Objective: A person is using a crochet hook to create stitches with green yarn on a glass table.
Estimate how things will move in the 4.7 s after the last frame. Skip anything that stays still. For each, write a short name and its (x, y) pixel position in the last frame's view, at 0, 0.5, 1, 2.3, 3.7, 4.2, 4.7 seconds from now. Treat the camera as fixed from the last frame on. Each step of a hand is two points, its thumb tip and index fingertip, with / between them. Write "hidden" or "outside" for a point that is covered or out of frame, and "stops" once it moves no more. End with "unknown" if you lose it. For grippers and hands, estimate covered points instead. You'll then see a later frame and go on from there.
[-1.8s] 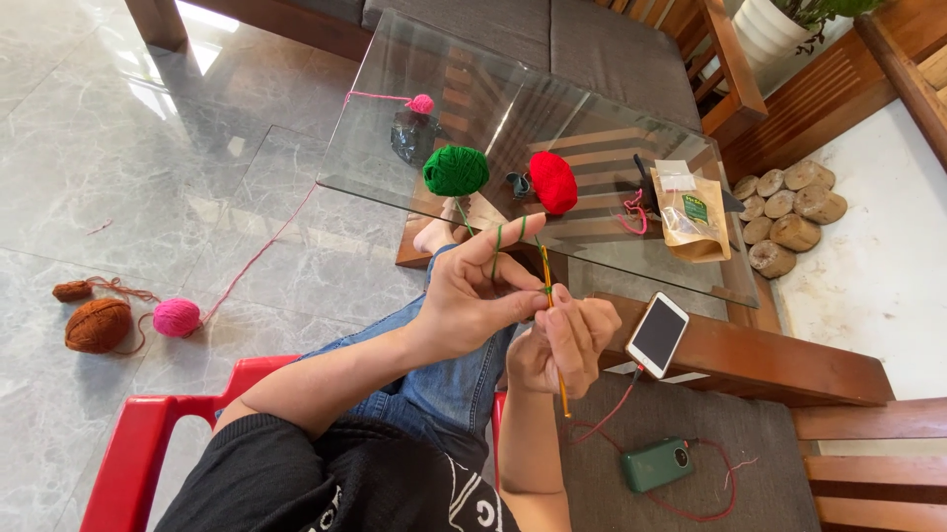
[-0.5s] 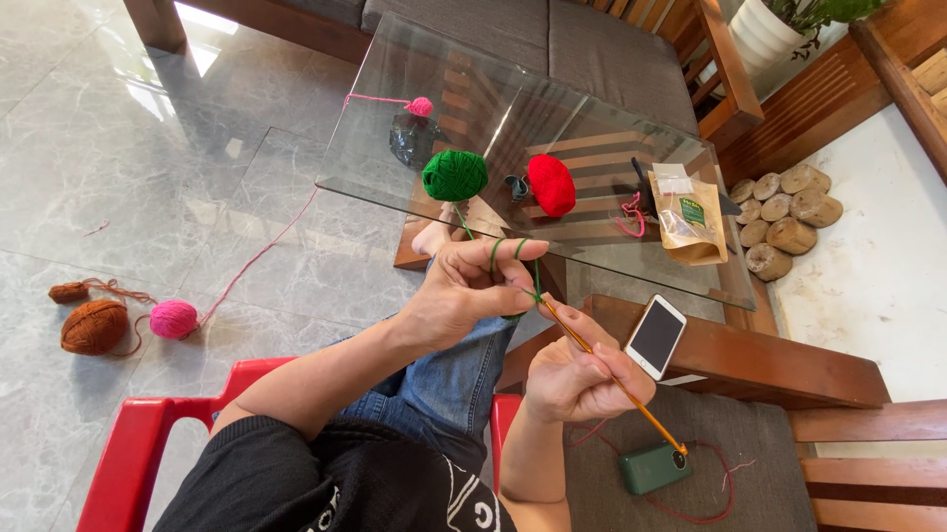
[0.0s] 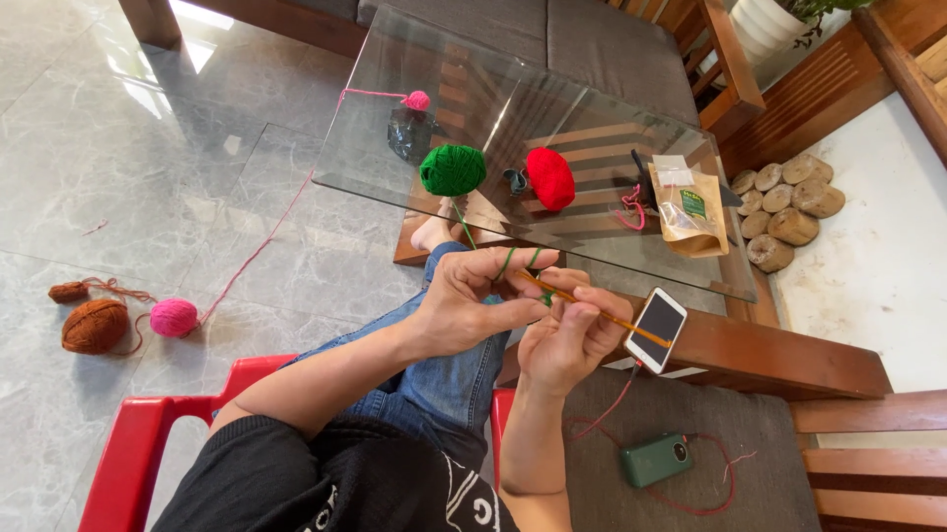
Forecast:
orange crochet hook: (595, 309) (602, 300) (600, 292) (614, 280) (588, 278) (593, 267) (614, 269)
green yarn crochet piece: (545, 297) (541, 294) (544, 302) (557, 271) (532, 263) (535, 260) (553, 259)
left hand: (547, 311)/(549, 251) (520, 264)/(545, 249) (535, 302)/(547, 253) (446, 223)/(457, 189) (516, 250)/(523, 255) (515, 252)/(520, 254) (515, 274)/(518, 248)
right hand: (597, 308)/(581, 299) (612, 303)/(604, 297) (612, 291)/(597, 286) (610, 269)/(605, 261) (576, 264)/(572, 260) (591, 260)/(588, 256) (616, 262)/(608, 257)

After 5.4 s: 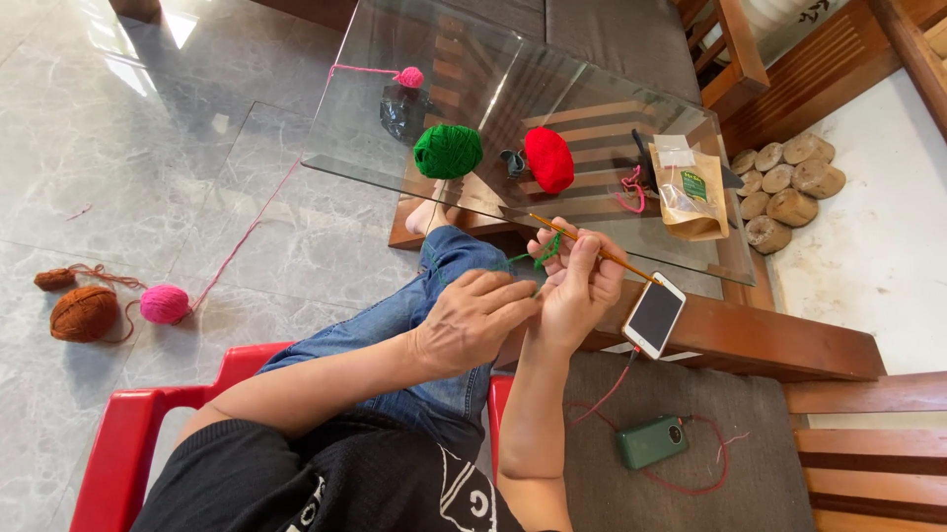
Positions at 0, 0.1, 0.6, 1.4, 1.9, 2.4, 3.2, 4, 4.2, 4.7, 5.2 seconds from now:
orange crochet hook: (593, 248) (595, 247) (589, 238) (599, 268) (585, 275) (590, 269) (572, 262) (577, 264) (578, 263) (592, 288) (584, 305)
green yarn crochet piece: (549, 250) (548, 250) (558, 252) (555, 260) (548, 254) (550, 262) (518, 265) (511, 260) (507, 263) (529, 248) (507, 275)
left hand: (527, 307)/(539, 306) (523, 311)/(520, 313) (476, 272)/(489, 281) (530, 285)/(547, 268) (545, 283)/(549, 269) (548, 299)/(540, 284) (517, 267)/(511, 264) (497, 264)/(498, 257) (470, 241)/(459, 274) (507, 240)/(522, 176) (471, 242)/(439, 240)
right hand: (592, 239)/(583, 233) (594, 239)/(584, 234) (596, 238)/(584, 232) (596, 257)/(589, 253) (579, 261)/(573, 255) (589, 258)/(579, 256) (581, 258)/(558, 251) (571, 252)/(552, 252) (575, 257)/(556, 256) (577, 273)/(562, 271) (557, 288)/(547, 285)

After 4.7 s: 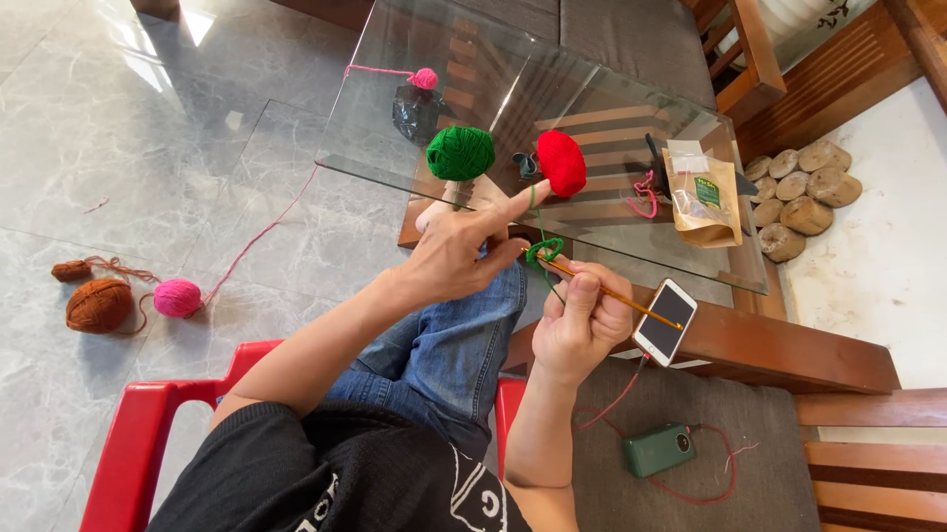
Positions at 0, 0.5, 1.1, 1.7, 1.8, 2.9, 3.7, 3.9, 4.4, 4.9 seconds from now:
orange crochet hook: (608, 293) (600, 310) (597, 320) (597, 320) (596, 321) (586, 308) (604, 312) (606, 310) (613, 305) (596, 310)
green yarn crochet piece: (545, 251) (523, 278) (524, 282) (536, 280) (532, 280) (556, 260) (559, 277) (556, 279) (556, 282) (556, 271)
left hand: (524, 242)/(542, 179) (488, 243)/(456, 241) (509, 244)/(500, 246) (510, 271)/(551, 212) (510, 274)/(549, 219) (554, 257)/(517, 170) (571, 297)/(562, 207) (569, 296)/(571, 219) (550, 276)/(565, 213) (559, 277)/(559, 213)
right hand: (593, 277)/(578, 275) (573, 292)/(563, 289) (563, 295)/(553, 292) (569, 296)/(563, 291) (566, 295)/(560, 290) (574, 277)/(578, 262) (596, 287)/(591, 279) (595, 285)/(592, 276) (611, 295)/(599, 281) (586, 293)/(584, 279)

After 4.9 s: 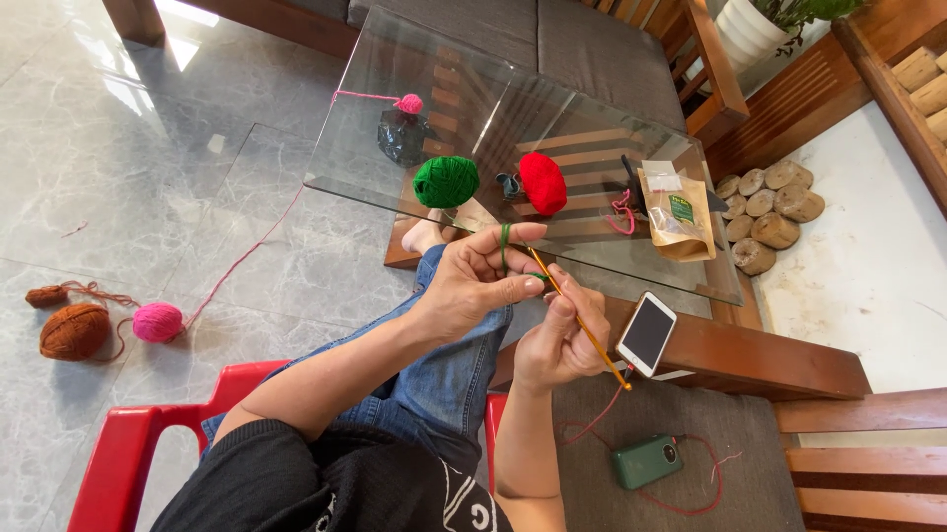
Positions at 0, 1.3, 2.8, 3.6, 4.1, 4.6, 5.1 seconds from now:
orange crochet hook: (579, 316) (612, 336) (586, 320) (584, 313) (613, 333) (595, 296) (582, 314)
right hand: (569, 300)/(566, 287) (606, 334)/(592, 321) (574, 315)/(566, 304) (586, 316)/(571, 304) (610, 335)/(594, 322) (598, 295)/(580, 293) (574, 309)/(567, 300)

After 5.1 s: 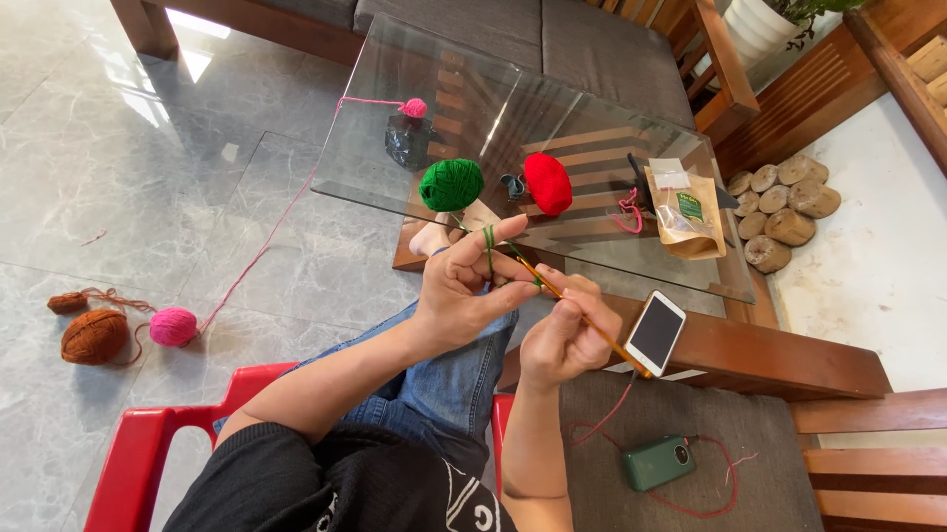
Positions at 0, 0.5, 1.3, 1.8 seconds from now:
orange crochet hook: (582, 313) (583, 303) (602, 294) (606, 312)
green yarn crochet piece: (537, 284) (531, 290) (525, 309) (517, 310)
left hand: (541, 292)/(525, 218) (532, 301)/(532, 228) (524, 321)/(546, 250) (512, 319)/(544, 257)
right hand: (572, 308)/(566, 299) (591, 306)/(574, 298) (611, 297)/(592, 297) (595, 311)/(582, 309)

